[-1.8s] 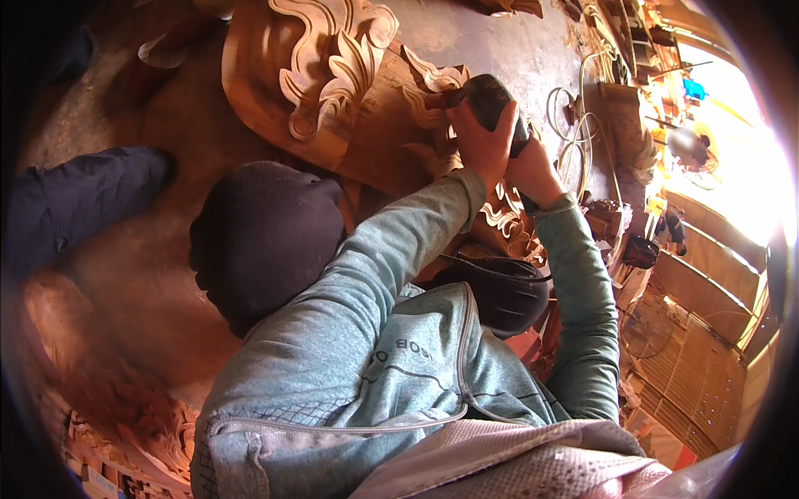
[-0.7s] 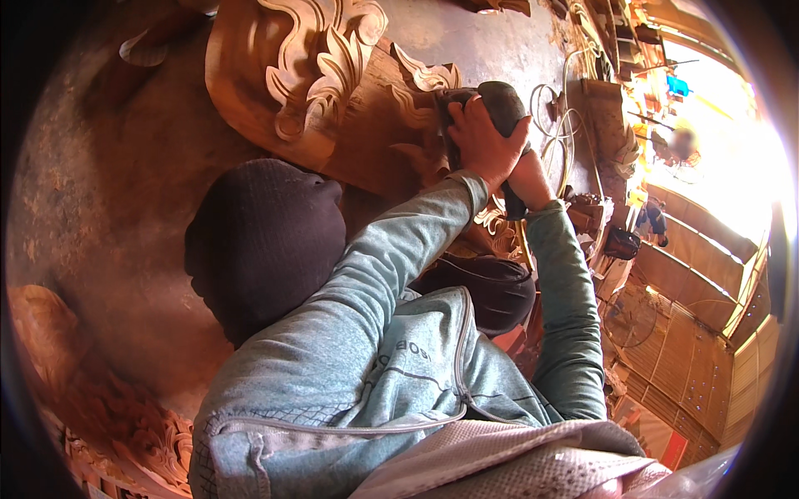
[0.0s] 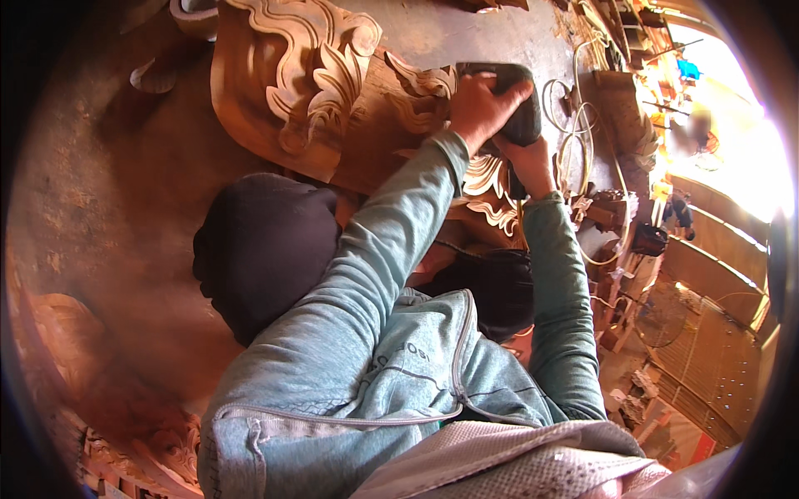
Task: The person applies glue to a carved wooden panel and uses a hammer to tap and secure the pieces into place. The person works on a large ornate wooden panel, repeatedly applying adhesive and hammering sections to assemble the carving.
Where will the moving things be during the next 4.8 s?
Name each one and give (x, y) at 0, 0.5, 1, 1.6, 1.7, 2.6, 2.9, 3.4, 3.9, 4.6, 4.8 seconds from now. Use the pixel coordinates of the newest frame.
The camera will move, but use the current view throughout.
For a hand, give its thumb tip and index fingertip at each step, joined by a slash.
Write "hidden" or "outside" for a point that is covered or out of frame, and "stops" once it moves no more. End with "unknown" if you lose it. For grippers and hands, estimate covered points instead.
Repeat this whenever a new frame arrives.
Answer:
dark handheld electric sander: (509, 102) (479, 61) (474, 52) (432, 37) (421, 28) (414, 26) (429, 36) (442, 44) (449, 46) (481, 58) (476, 43)
left hand: (527, 91)/(508, 86) (521, 40)/(487, 34) (520, 16)/(496, 18) outside/(461, 4) outside outside outside/(455, 6) outside/(463, 9) (491, 0)/(470, 11) (522, 21)/(500, 20) (518, 5)/(497, 6)
right hand: (494, 138)/(501, 126) (467, 83)/(480, 70) (457, 67)/(469, 60) (416, 57)/(427, 44) (405, 49)/(416, 31) (401, 49)/(409, 29) (417, 63)/(426, 58) (428, 68)/(438, 62) (436, 68)/(447, 54) (464, 76)/(476, 65) (458, 56)/(472, 44)

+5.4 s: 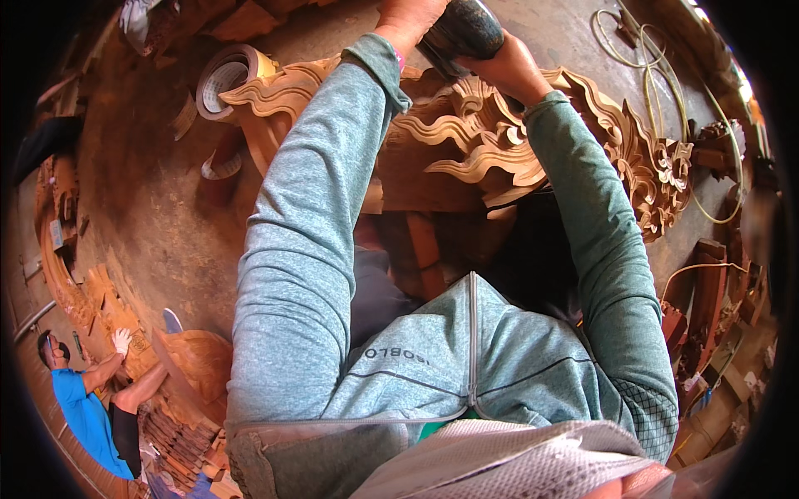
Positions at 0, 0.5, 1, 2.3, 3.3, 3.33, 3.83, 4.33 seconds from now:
dark handheld electric sander: (462, 31) (433, 36) (417, 38) (405, 44) (476, 48) (480, 50) (464, 38) (474, 44)
left hand: outside outside outside outside/(401, 1) outside/(468, 5) outside/(469, 6) outside outside/(467, 0)
right hand: (457, 58)/(467, 40) (425, 68)/(435, 42) (415, 71)/(425, 44) (405, 76)/(415, 51) (472, 76)/(484, 53) (474, 78)/(486, 54) (458, 66)/(473, 42) (471, 71)/(484, 45)

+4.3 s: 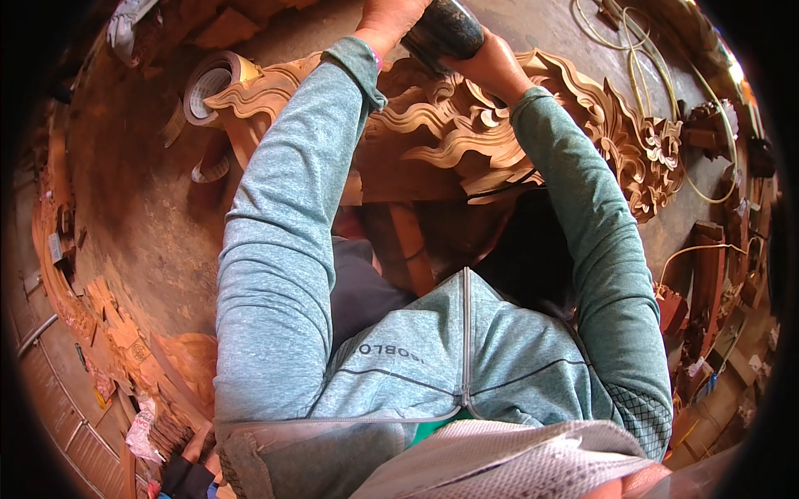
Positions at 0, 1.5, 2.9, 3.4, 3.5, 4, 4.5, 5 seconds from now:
dark handheld electric sander: (443, 32) (468, 34) (423, 26) (426, 28) (427, 29) (433, 32) (420, 28) (394, 37)
right hand: (442, 59)/(454, 34) (472, 58)/(480, 35) (421, 52)/(434, 25) (422, 54)/(438, 19) (424, 56)/(441, 21) (427, 59)/(446, 21) (413, 56)/(431, 16) (391, 66)/(402, 37)

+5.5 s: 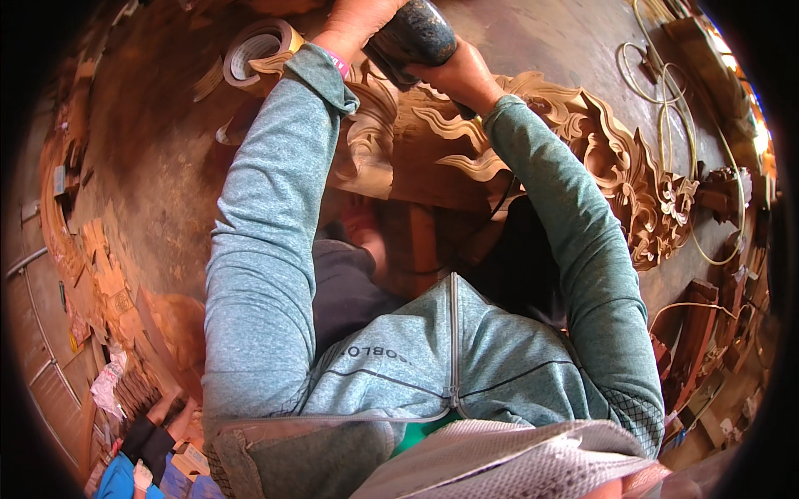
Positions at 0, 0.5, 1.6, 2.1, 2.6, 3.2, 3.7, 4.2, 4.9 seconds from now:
dark handheld electric sander: (413, 39) (436, 44) (501, 55) (498, 55) (501, 56) (509, 56) (485, 41) (492, 34) (503, 44)
left hand: outside outside/(432, 3) (508, 7)/(492, 13) (506, 8)/(493, 15) (507, 9)/(495, 16) (522, 10)/(503, 18) (535, 5)/(514, 9) (563, 155)/(537, 131) (496, 16)/outside
right hand: (407, 69)/(422, 45) (429, 73)/(441, 46) (493, 79)/(509, 57) (490, 78)/(508, 55) (495, 80)/(511, 55) (506, 81)/(520, 59) (482, 67)/(499, 48) (491, 66)/(512, 52) (490, 69)/(505, 61)

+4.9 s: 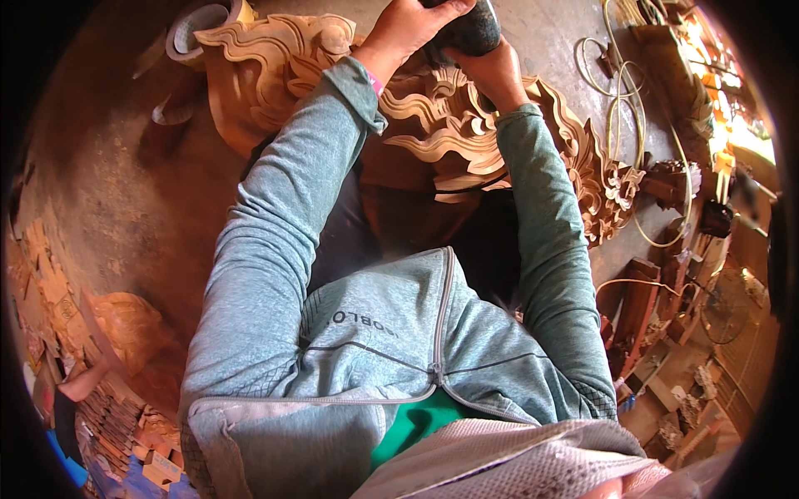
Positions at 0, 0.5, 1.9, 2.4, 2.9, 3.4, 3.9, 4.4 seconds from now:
dark handheld electric sander: (466, 27) (472, 17) (483, 83) (483, 76) (457, 63) (433, 46) (469, 54) (494, 61)
left hand: (467, 0)/outside (487, 6)/outside (525, 108)/(463, 67) (527, 97)/(474, 68) (493, 66)/(439, 56) (473, 43)/(408, 43) (503, 57)/(466, 47) (527, 72)/(499, 56)
right hand: (447, 50)/(463, 44) (453, 45)/(465, 45) (490, 138)/(493, 118) (492, 134)/(499, 118) (467, 116)/(480, 100) (453, 96)/(472, 96) (475, 107)/(490, 102) (500, 109)/(511, 99)

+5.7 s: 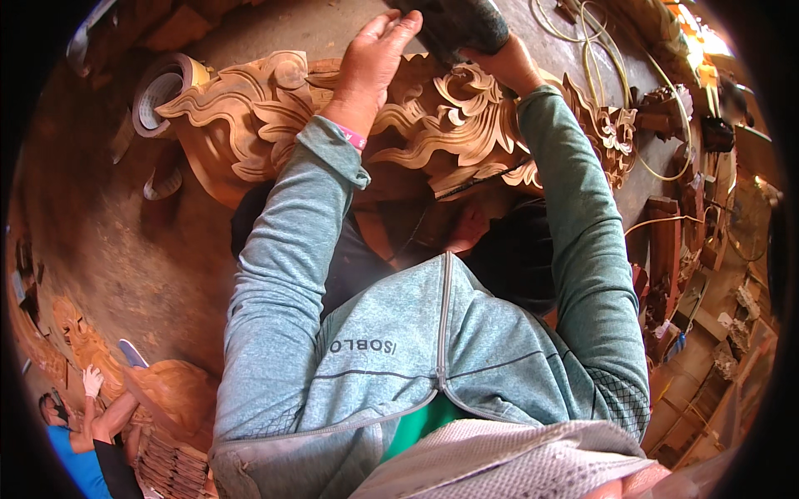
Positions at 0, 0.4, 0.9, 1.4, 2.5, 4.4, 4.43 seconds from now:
dark handheld electric sander: (459, 22) (459, 26) (487, 28) (472, 25) (439, 26) (402, 18) (400, 19)
left hand: (404, 19)/(400, 13) (341, 43)/(303, 39) (257, 102)/(215, 111) (259, 100)/(218, 107) (260, 99)/(221, 107) stops
right hand: (462, 53)/(471, 39) (461, 48)/(472, 34) (481, 47)/(491, 47) (466, 43)/(476, 35) (449, 62)/(458, 46) (399, 50)/(415, 36) (400, 50)/(416, 35)

